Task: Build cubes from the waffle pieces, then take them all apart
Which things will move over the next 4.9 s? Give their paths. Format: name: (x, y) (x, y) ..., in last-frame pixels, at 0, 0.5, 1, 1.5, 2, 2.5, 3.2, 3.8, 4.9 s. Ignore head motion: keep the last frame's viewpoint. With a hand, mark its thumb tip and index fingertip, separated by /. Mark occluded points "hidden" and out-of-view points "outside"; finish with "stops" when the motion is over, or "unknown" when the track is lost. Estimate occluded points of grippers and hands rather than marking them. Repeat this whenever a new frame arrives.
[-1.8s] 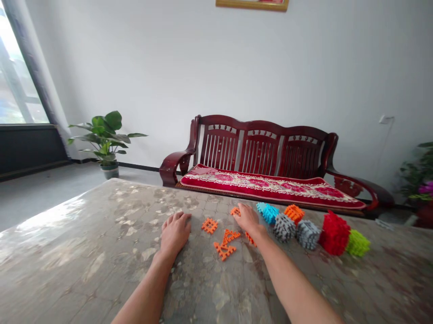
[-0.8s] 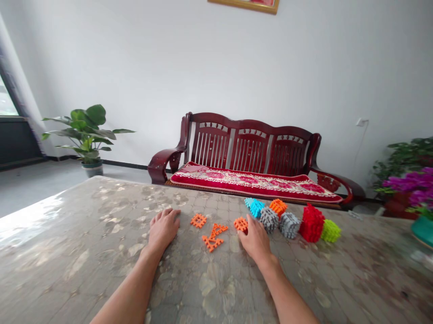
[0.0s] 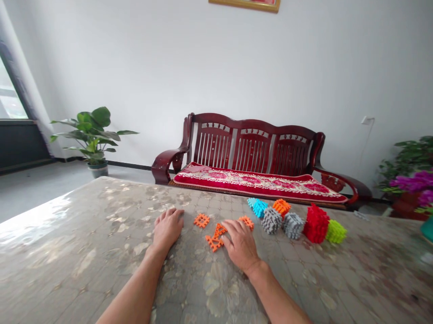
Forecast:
orange square waffle piece: (202, 221) (202, 221) (202, 221) (208, 223) (233, 215) (245, 222) hidden hidden hidden
orange triangular waffle piece: (220, 230) (220, 230) (220, 230) (220, 230) (220, 230) (220, 230) (225, 231) (242, 217) (246, 220)
left hand: (180, 218)/(183, 212) (179, 219)/(183, 212) (179, 219)/(183, 212) (181, 219)/(184, 214) (184, 218)/(184, 221) stops
right hand: (223, 237)/(219, 225) (213, 237)/(209, 232) (208, 232)/(208, 221) (213, 229)/(212, 219) (235, 222)/(240, 210) (250, 225)/(255, 214) (232, 229)/(227, 226) (251, 224)/(248, 215) (228, 243)/(223, 239)

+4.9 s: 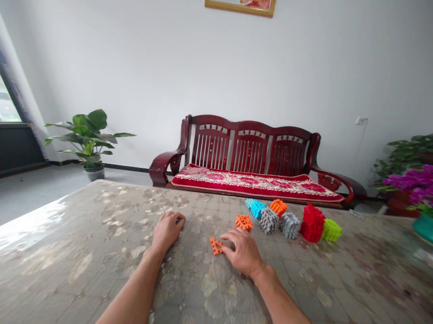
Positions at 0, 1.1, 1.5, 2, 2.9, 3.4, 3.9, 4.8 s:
orange triangular waffle piece: (216, 246) (243, 220) hidden hidden hidden hidden hidden hidden
left hand: (181, 220)/(183, 223) (181, 220)/(183, 222) (181, 221)/(183, 223) (181, 221)/(181, 222) (184, 227)/(182, 235) stops
right hand: (226, 244)/(221, 240) (256, 224)/(255, 214) (256, 227)/(253, 216) (246, 237)/(240, 236) (251, 245)/(246, 247) (252, 244)/(248, 247) (251, 244)/(247, 246) (250, 240)/(246, 243)

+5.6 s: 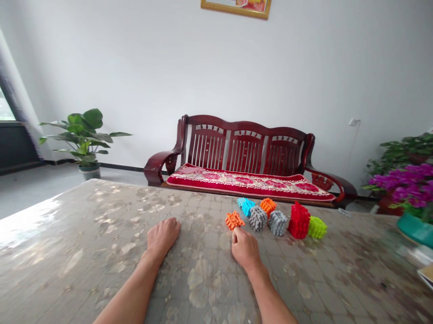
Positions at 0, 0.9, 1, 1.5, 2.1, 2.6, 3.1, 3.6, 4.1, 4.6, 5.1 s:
stack of orange waffle pieces: (234, 221) (232, 219) (232, 220) (217, 228) (217, 231) (208, 238) (208, 234) (209, 233) (204, 237) stops
gray waffle cube: (257, 219) (257, 219) (257, 219) (257, 219) (257, 219) (257, 219) (257, 219) (257, 219) (257, 216) (257, 217) (247, 221)
right hand: (239, 238)/(234, 242) (231, 225)/(237, 212) (230, 225)/(235, 213) (218, 232)/(217, 215) (222, 227)/(219, 219) (211, 227)/(210, 216) (214, 229)/(216, 214) (218, 229)/(213, 222) (250, 217)/(259, 204) (253, 223)/(258, 207) (245, 228)/(245, 210)

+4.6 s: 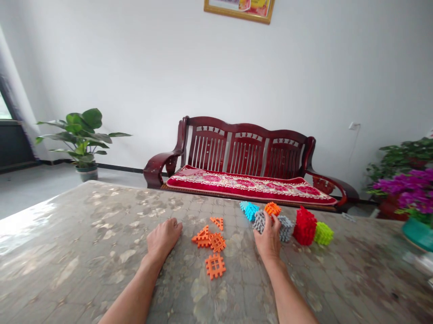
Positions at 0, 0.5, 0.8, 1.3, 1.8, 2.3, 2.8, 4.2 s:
gray waffle cube: (262, 222) (251, 226) (229, 232) (215, 233) (222, 230) (222, 234) (216, 238) (231, 239)
right hand: (258, 228)/(263, 212) (250, 234)/(250, 215) (237, 241)/(226, 220) (223, 239)/(213, 218) (227, 232)/(222, 216) (230, 228)/(222, 215) (222, 231)/(213, 219) (237, 226)/(235, 225)

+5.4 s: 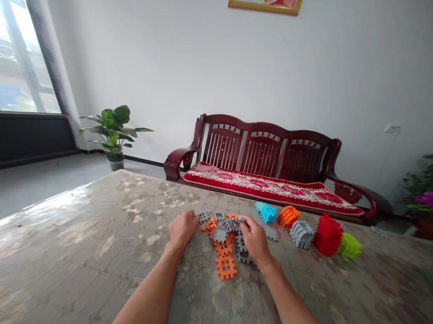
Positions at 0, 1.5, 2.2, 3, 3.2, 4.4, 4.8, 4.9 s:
gray waffle cube: (238, 234) (250, 248) stops
blue waffle cube: (269, 214) (263, 211) (246, 224) (220, 224) (220, 223) (236, 239) (247, 231) (246, 224)
right hand: (243, 225)/(236, 220) (266, 217)/(264, 206) (248, 227)/(244, 212) (223, 223)/(222, 210) (229, 222)/(223, 209) (240, 250)/(234, 226) (256, 237)/(246, 224) (253, 232)/(246, 218)

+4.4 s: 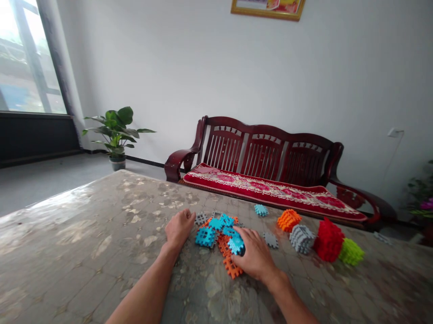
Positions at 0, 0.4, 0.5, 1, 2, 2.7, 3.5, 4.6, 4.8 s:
blue waffle cube: (234, 242) (248, 235) (248, 227) (239, 245) (223, 262) stops
gray waffle cube: (302, 238) (302, 238) (302, 238) (302, 238) (300, 236) (299, 238) (234, 232) (220, 226) (217, 230)
right hand: (238, 254)/(233, 229) (255, 241)/(245, 227) (252, 235)/(245, 221) (240, 259)/(234, 231) (297, 240)/(307, 226) (296, 242)/(302, 231) (247, 244)/(232, 225) (223, 237)/(219, 220) (222, 238)/(216, 228)

